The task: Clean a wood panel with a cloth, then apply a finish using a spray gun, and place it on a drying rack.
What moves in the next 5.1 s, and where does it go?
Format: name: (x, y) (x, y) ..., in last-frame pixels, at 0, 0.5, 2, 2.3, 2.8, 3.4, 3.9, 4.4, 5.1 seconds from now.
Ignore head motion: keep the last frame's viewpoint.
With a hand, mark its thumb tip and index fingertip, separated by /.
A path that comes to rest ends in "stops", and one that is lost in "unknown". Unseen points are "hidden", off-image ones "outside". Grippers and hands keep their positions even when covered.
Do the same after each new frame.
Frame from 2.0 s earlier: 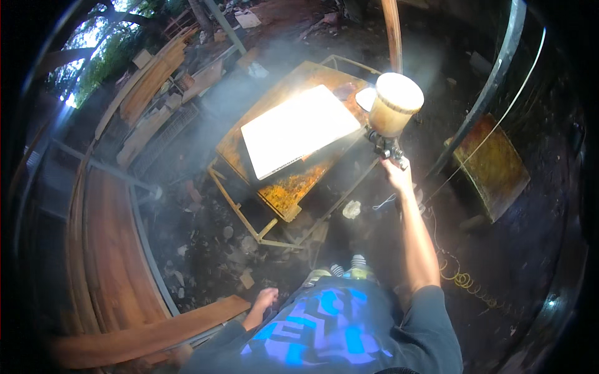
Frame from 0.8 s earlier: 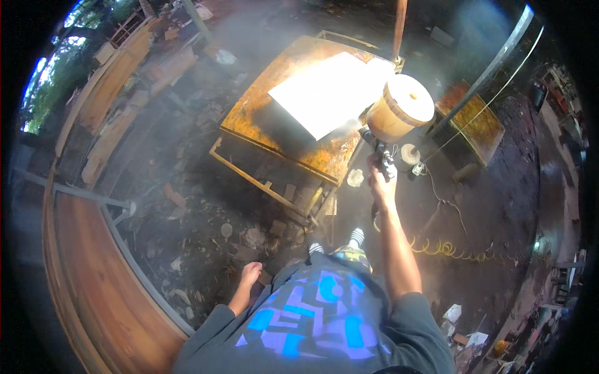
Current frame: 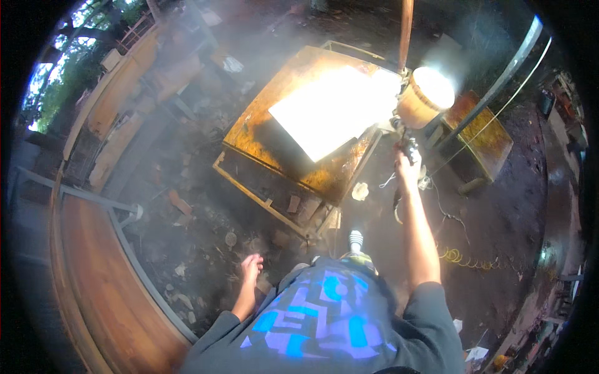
framed wood panel: (329, 112) (329, 112) (319, 98) (333, 99) (340, 112) (334, 119) (333, 111) (329, 104) (336, 106)
spray gun with white cup: (418, 114) (462, 134) (465, 150) (457, 113) (454, 100) (461, 113) (460, 118) (446, 102) (440, 98)
left hand: (257, 256)/(260, 254) (270, 137)/(278, 139) (303, 138)/(307, 130) (347, 123)/(346, 119) (368, 135)/(362, 132) (309, 143)/(307, 150) (313, 132)/(310, 132) (340, 124)/(333, 128) (344, 139)/(341, 147)
right hand: (398, 151)/(398, 145) (448, 161)/(448, 160) (453, 181)/(453, 181) (455, 143)/(456, 144) (455, 125)/(456, 128) (461, 139)/(462, 142) (460, 142)/(461, 144) (450, 127)/(452, 131) (444, 123)/(444, 125)

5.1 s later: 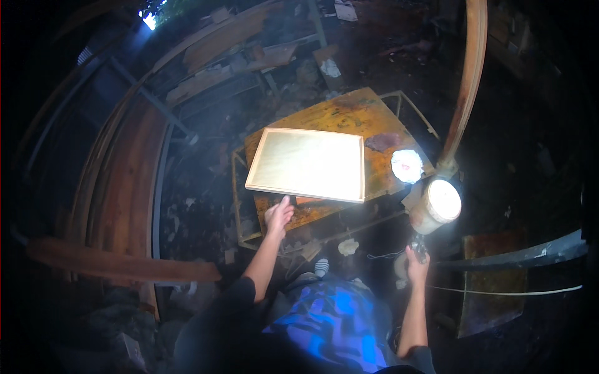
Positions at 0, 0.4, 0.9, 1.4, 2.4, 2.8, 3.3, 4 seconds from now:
spray gun with white cup: (431, 217) (422, 149) (404, 105) (415, 135) (421, 121) (400, 95) (423, 170) (381, 229)
left hand: (288, 199)/(289, 203) (269, 240)/(270, 241) (257, 309)/(258, 310) (253, 308)/(253, 309) (237, 275)/(239, 275) (248, 310)/(247, 308) (238, 280)/(237, 283) (213, 255)/(214, 256)
right hand: (409, 247)/(410, 249) (404, 175)/(402, 180) (401, 137)/(404, 136) (408, 170)/(409, 172) (405, 161)/(409, 161) (398, 132)/(402, 135) (403, 209)/(406, 209) (346, 251)/(352, 248)

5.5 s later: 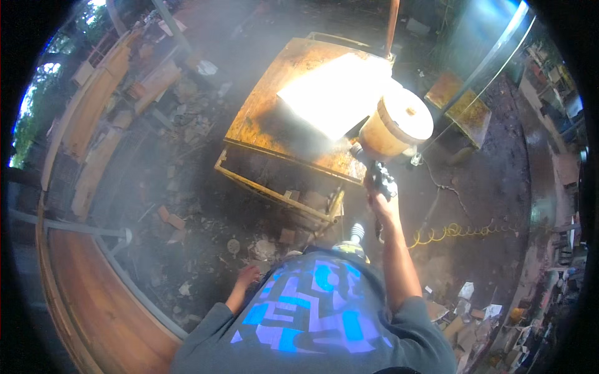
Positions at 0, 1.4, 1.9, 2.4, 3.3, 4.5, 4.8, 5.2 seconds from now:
spray gun with white cup: (387, 138) (345, 25) (313, 35) (349, 20) (373, 22) (349, 37) (346, 36) (343, 26)
left hand: (258, 275)/(258, 275) (313, 277)/(315, 278) (312, 291)/(311, 290) (316, 288)/(319, 290) (285, 281)/(287, 284) (290, 294)/(288, 295) (298, 292)/(299, 294) (325, 296)/(328, 297)
right hand: (365, 180)/(368, 180) (361, 53)/(362, 56) (336, 62)/(342, 66) (365, 41)/(373, 47) (402, 46)/(405, 48) (378, 68)/(380, 70) (371, 66)/(377, 69) (365, 59)/(372, 65)

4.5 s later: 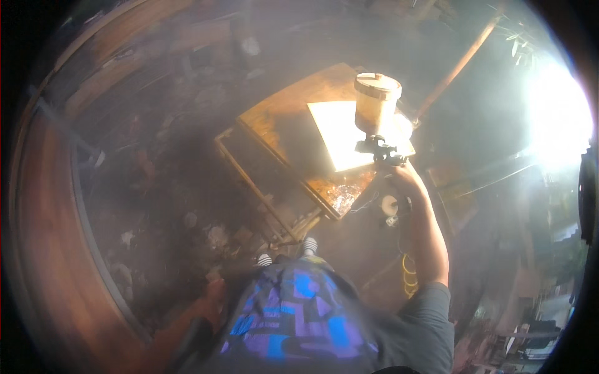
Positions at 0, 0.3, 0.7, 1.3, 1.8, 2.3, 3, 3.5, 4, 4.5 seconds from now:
spray gun with white cup: (376, 120) (375, 116) (376, 109) (370, 103) (392, 102) (397, 105) (386, 123) (385, 109) (379, 113) (371, 120)
left hand: (226, 283)/(224, 283) (233, 286)/(233, 287) (252, 298)/(254, 300) (262, 305)/(261, 302) (238, 303)/(238, 303) (243, 321)/(242, 319) (236, 314)/(236, 313) (230, 277)/(231, 280) (198, 281)/(200, 278) (195, 317)/(194, 311)
right hand: (381, 162)/(384, 163) (379, 155)/(383, 159) (376, 149)/(380, 154) (378, 146)/(384, 155) (388, 143)/(391, 151) (398, 142)/(404, 150) (388, 170)/(393, 182) (385, 151)/(386, 157) (378, 159)/(381, 163) (361, 170)/(364, 173)

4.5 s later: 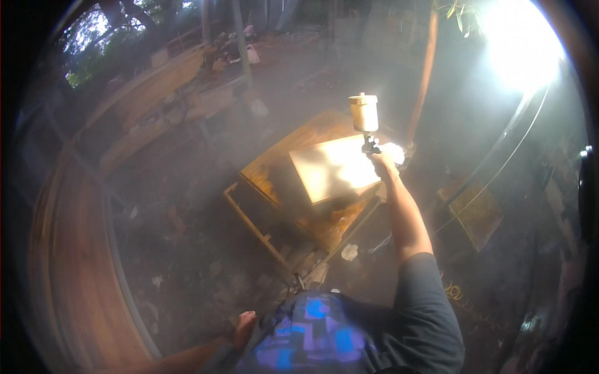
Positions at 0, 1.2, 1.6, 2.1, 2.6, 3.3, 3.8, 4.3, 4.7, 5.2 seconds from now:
framed wood panel: (339, 168) (339, 168) (339, 168) (339, 168) (339, 168) (339, 168) (339, 168) (332, 127) (245, 160) (122, 184)
spray gun with white cup: (366, 123) (366, 123) (369, 124) (362, 123) (385, 124) (364, 113) (370, 121) (373, 126) (373, 126) hidden
left hand: (256, 323)/(254, 318) (260, 287)/(260, 288) (251, 294)/(252, 296) (256, 294)/(256, 295) (283, 265)/(281, 267) (266, 220)/(268, 221) (272, 177)/(275, 181) (277, 147)/(285, 155) (212, 175)/(228, 177) (117, 209)/(130, 204)
right hand: (370, 156)/(372, 158) (376, 144)/(379, 145) (375, 148)/(377, 149) (375, 155)/(380, 162) (399, 149)/(400, 152) (373, 130)/(380, 126) (376, 133)/(383, 124) (374, 118)/(365, 131) (316, 118)/(310, 135) (181, 138)/(178, 157)

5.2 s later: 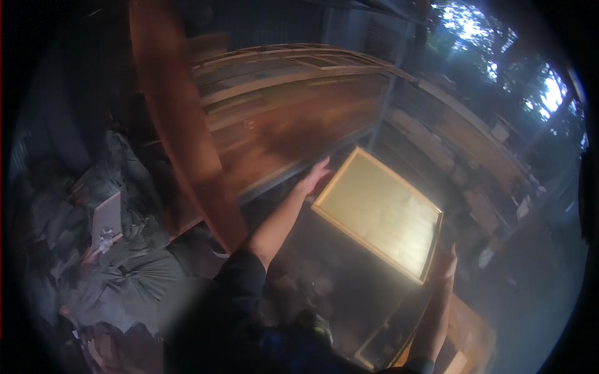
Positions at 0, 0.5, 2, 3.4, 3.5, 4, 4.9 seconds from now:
framed wood panel: (381, 212) (415, 68) outside outside outside outside outside
left hand: (328, 156)/(344, 175) (364, 49)/(373, 48) (252, 17)/(264, 13) (283, 135)/(281, 137) (283, 135)/(281, 137) (284, 133)/(282, 135) (284, 140)/(283, 141)
right hand: (456, 242)/(430, 240) (454, 94)/(442, 91) (318, 1)/outside (311, 5)/outside (310, 5)/outside (317, 10)/(293, 5) (307, 4)/outside

